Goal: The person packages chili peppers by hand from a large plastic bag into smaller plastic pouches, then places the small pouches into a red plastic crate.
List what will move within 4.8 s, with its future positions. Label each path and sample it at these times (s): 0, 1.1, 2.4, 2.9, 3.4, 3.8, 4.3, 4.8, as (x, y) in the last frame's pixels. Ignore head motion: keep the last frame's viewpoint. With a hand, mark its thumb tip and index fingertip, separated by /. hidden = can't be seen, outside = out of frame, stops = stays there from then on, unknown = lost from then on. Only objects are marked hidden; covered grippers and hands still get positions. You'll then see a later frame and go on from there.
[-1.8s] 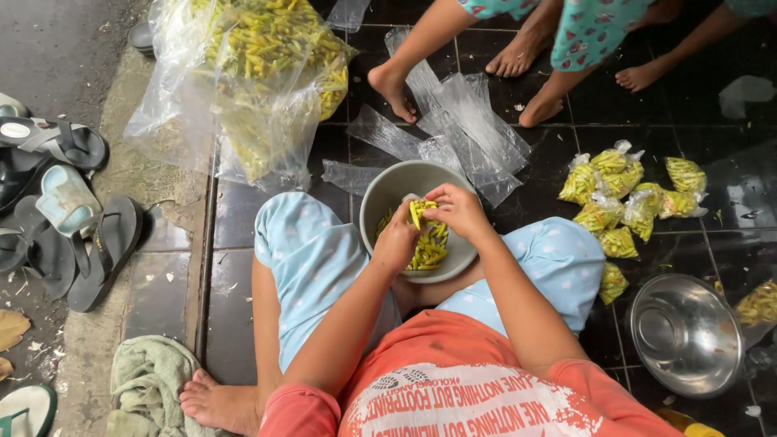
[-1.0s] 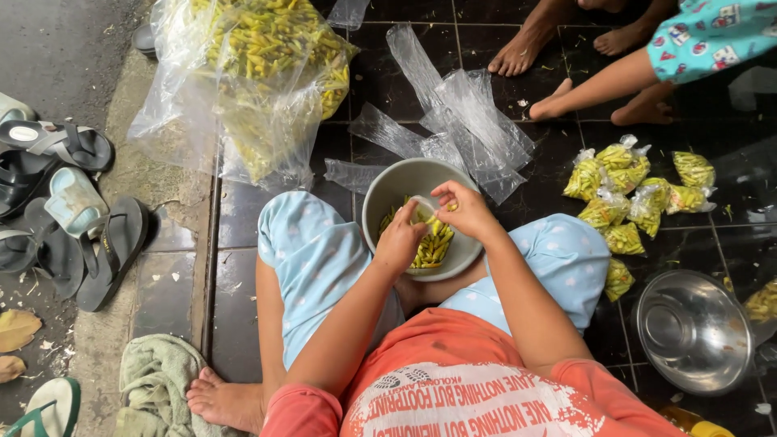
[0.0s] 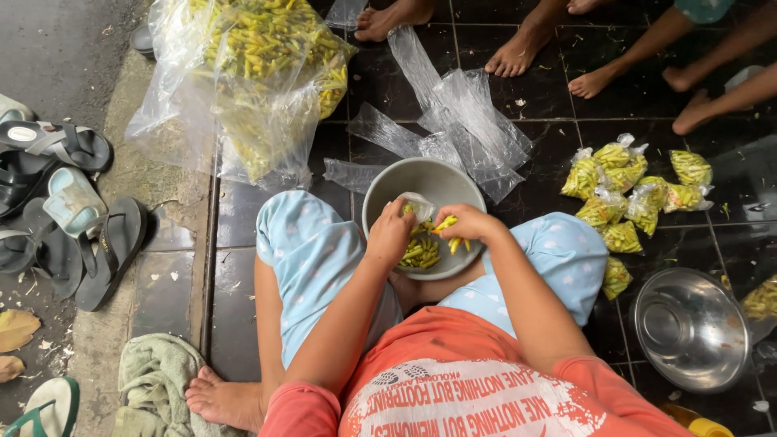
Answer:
small clear plastic pouch: (413, 212) (416, 214) (415, 224) (414, 219) (414, 198) (445, 246) (422, 247) (393, 219)
left hand: (413, 224)/(409, 223) (415, 227)/(415, 225) (420, 232)/(420, 231) (418, 231)/(417, 231) (431, 215)/(401, 160) (453, 259)/(450, 257) (425, 236)/(428, 250) (393, 214)/(401, 217)
right hand: (442, 235)/(437, 226) (442, 212)/(436, 201) (422, 225)/(410, 200) (434, 207)/(416, 190) (433, 200)/(431, 204) (480, 159)/(480, 167) (432, 245)/(440, 242) (405, 250)/(405, 236)

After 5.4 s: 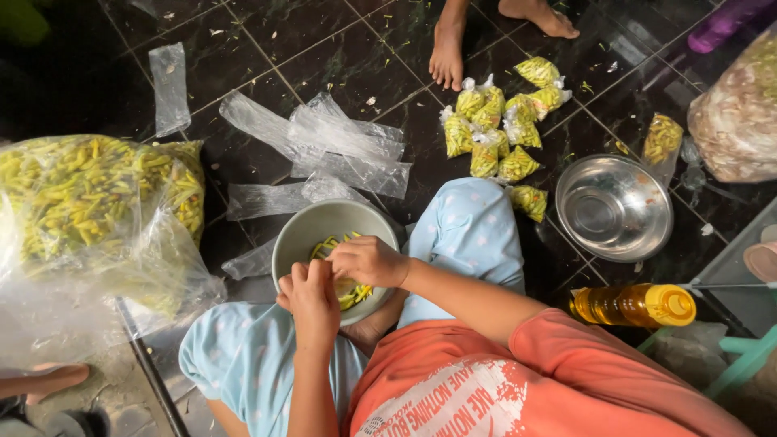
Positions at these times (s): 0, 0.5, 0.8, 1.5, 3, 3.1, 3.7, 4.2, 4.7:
small clear plastic pouch: (340, 282) (342, 282) (345, 277) (338, 268) (394, 183) (435, 139) (451, 156) stops
small clear plastic pouch: (368, 172) (368, 172) (368, 172) (368, 172) (368, 172) (368, 172) (360, 170) (292, 268) (319, 273)
left hand: (334, 278)/(328, 280) (330, 285)/(331, 288) (327, 273)/(327, 271) (328, 279)/(313, 272) (285, 279)/(278, 275) (269, 279)/(265, 278) (258, 287)/(255, 285) (303, 264)/(280, 245) (320, 274)/(304, 255)
right hand: (330, 277)/(334, 271) (320, 266)/(326, 254) (330, 265)/(331, 262) (331, 270)/(325, 249) (407, 155)/(405, 164) (443, 119)/(444, 126) (383, 198)/(375, 188) (357, 272)/(349, 281) (344, 269)/(342, 261)

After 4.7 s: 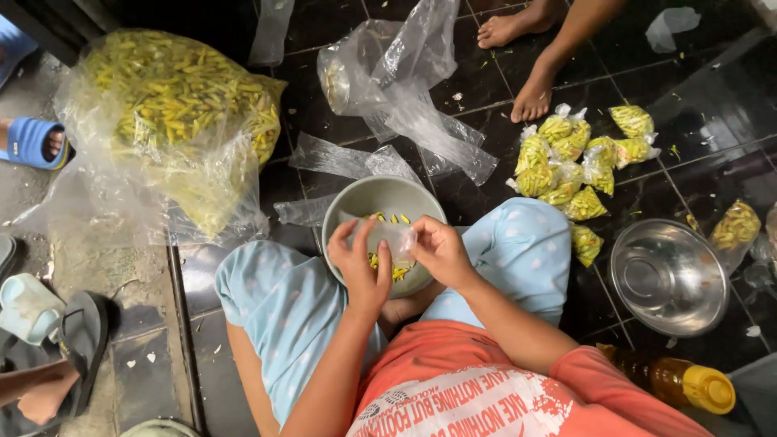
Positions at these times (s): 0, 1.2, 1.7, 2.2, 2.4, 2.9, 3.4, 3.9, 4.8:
small clear plastic pouch: (391, 239) (395, 211) (382, 225) (388, 235) (385, 233) (367, 222) (341, 220) (337, 215) (374, 241)
handful of yellow-green chili peppers: hidden hidden hidden hidden hidden hidden (384, 252) (388, 274) (365, 239)
left hand: (385, 242)/(379, 219) (377, 239)/(377, 238) (400, 258)/(400, 256) (415, 261)/(407, 257) (378, 253)/(370, 238) (370, 240)/(374, 240) (350, 242)/(353, 236) (347, 233)/(349, 235) (393, 252)/(392, 249)
right hand: (405, 246)/(406, 238) (395, 254)/(399, 236) (402, 232)/(400, 225) (409, 230)/(409, 223) (394, 258)/(392, 236) (389, 231)/(381, 231) (372, 214)/(382, 205) (384, 283)/(379, 267) (381, 233)/(375, 211)

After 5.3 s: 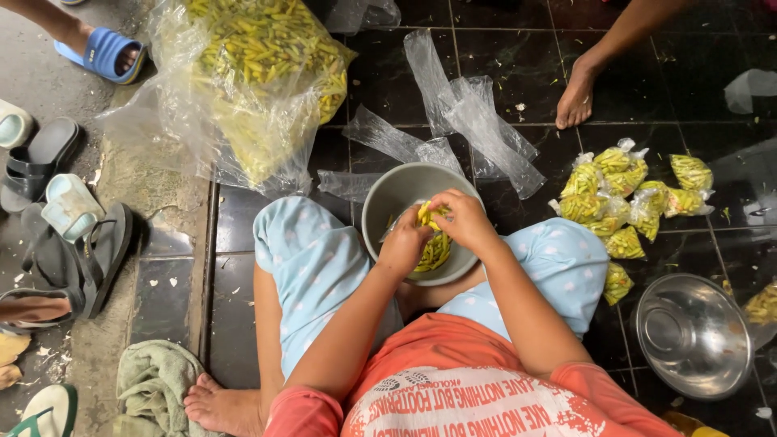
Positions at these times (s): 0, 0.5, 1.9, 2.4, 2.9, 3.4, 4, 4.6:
small clear plastic pouch: (416, 218) (413, 222) (397, 204) (407, 211) (414, 225) (418, 223) stops
handful of yellow-green chili peppers: (431, 216) (436, 224) hidden (446, 223) (426, 212) (424, 218) (430, 211) hidden
left hand: (430, 238)/(433, 235) (434, 241)/(434, 240) (403, 222)/(404, 218) (413, 226)/(414, 214) (420, 237)/(422, 236) (421, 237)/(425, 229) (427, 231)/(431, 224) (416, 233)/(418, 227)
right hand: (436, 221)/(431, 209) (431, 218)/(433, 214) (409, 272)/(406, 260) (436, 230)/(429, 219) (420, 220)/(410, 207) (429, 217)/(425, 212) (418, 217)/(427, 195) (431, 197)/(430, 189)

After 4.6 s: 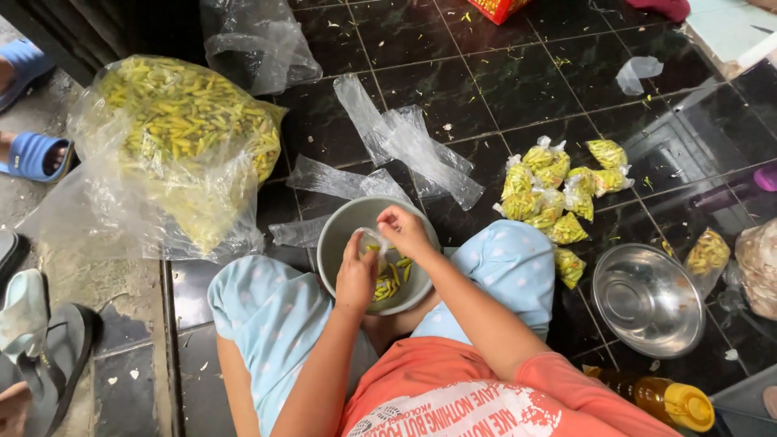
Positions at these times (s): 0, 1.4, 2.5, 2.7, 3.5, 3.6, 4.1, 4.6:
small clear plastic pouch: (373, 248) (362, 244) (363, 249) (348, 243) (361, 246) stops
handful of yellow-green chili peppers: hidden (395, 251) hidden hidden hidden hidden (387, 250) (364, 244)
left hand: (375, 263)/(375, 256) (366, 255)/(366, 253) (368, 259)/(371, 257) (347, 245)/(350, 244) (364, 260)/(364, 262) (364, 259)/(364, 260) (367, 265)/(372, 263) (368, 262)/(375, 260)
right hand: (381, 226)/(378, 219) (395, 255)/(388, 248) (362, 238)/(356, 216) (382, 243)/(375, 230) (370, 306)/(380, 305) (368, 306)/(376, 306) (376, 234)/(384, 246) (366, 236)/(359, 237)

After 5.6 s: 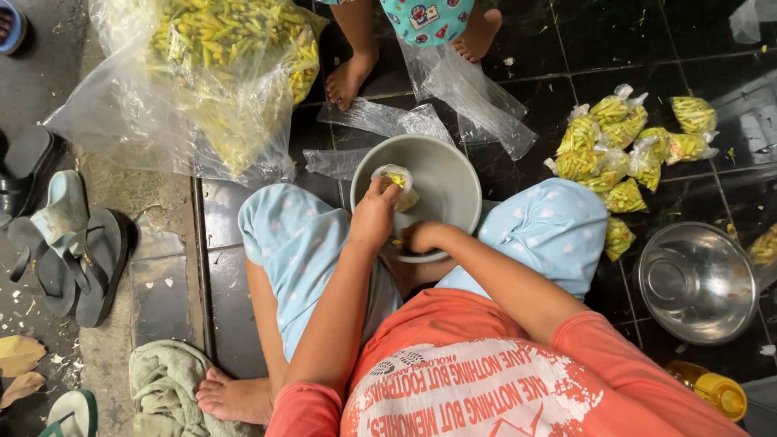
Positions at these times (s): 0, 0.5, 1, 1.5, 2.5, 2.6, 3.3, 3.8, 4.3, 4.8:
small clear plastic pouch: (396, 187) (396, 191) (405, 196) (405, 202) (388, 180) (386, 166) (383, 160) (387, 157) (388, 158) (383, 162)
left hand: (393, 205)/(399, 194) (397, 193)/(397, 192) (407, 215)/(407, 213) (413, 223)/(412, 219) (396, 187)/(397, 188) (396, 172)/(397, 176) (394, 170)/(398, 168) (397, 168)/(400, 165) (396, 172)/(399, 166) (391, 174)/(393, 176)
right hand: (408, 247)/(412, 242) (403, 250)/(411, 251) (426, 196)/(432, 206) (395, 176)/(412, 192) (432, 194)/(422, 169) (420, 216)/(414, 205) (388, 217)/(388, 213) (378, 234)/(389, 235) (394, 249)/(392, 241) (413, 252)/(403, 246)

